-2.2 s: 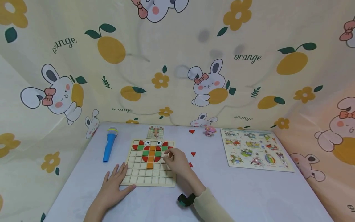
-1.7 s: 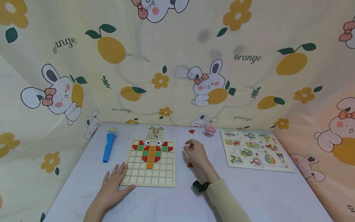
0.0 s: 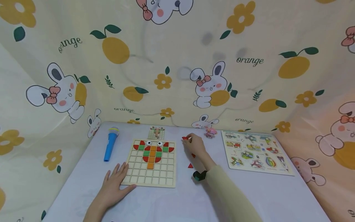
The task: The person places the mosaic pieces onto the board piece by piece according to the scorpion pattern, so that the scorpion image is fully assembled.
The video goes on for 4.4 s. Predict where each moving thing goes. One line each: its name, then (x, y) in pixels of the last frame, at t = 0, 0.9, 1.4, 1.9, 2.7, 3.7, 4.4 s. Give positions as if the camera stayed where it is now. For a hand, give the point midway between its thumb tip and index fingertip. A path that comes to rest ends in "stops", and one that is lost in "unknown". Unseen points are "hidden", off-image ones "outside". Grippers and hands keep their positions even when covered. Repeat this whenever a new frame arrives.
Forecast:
red quarter-circle mosaic piece: (185, 138) (155, 166) (153, 169) (153, 172) (151, 171) stops
right hand: (188, 139) (159, 168) (157, 170) (155, 174) (153, 173) (154, 172) (161, 163)

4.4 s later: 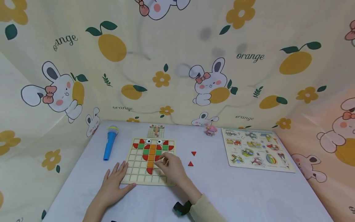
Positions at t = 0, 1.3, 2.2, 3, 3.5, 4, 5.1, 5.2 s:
red triangle mosaic piece: (194, 154) (194, 152) (193, 153) (165, 160) (156, 171) stops
right hand: (161, 162) (198, 154) (197, 154) (169, 161) (159, 171) stops

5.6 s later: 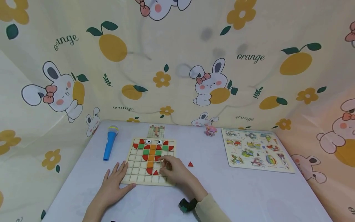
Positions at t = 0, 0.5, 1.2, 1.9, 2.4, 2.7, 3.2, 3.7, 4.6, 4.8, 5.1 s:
red triangle mosaic piece: (190, 165) (190, 165) (191, 164) (191, 164) (177, 168) (162, 175) (156, 178) stops
right hand: (162, 165) (193, 156) (194, 165) (194, 164) (180, 168) (165, 175) (159, 179) stops

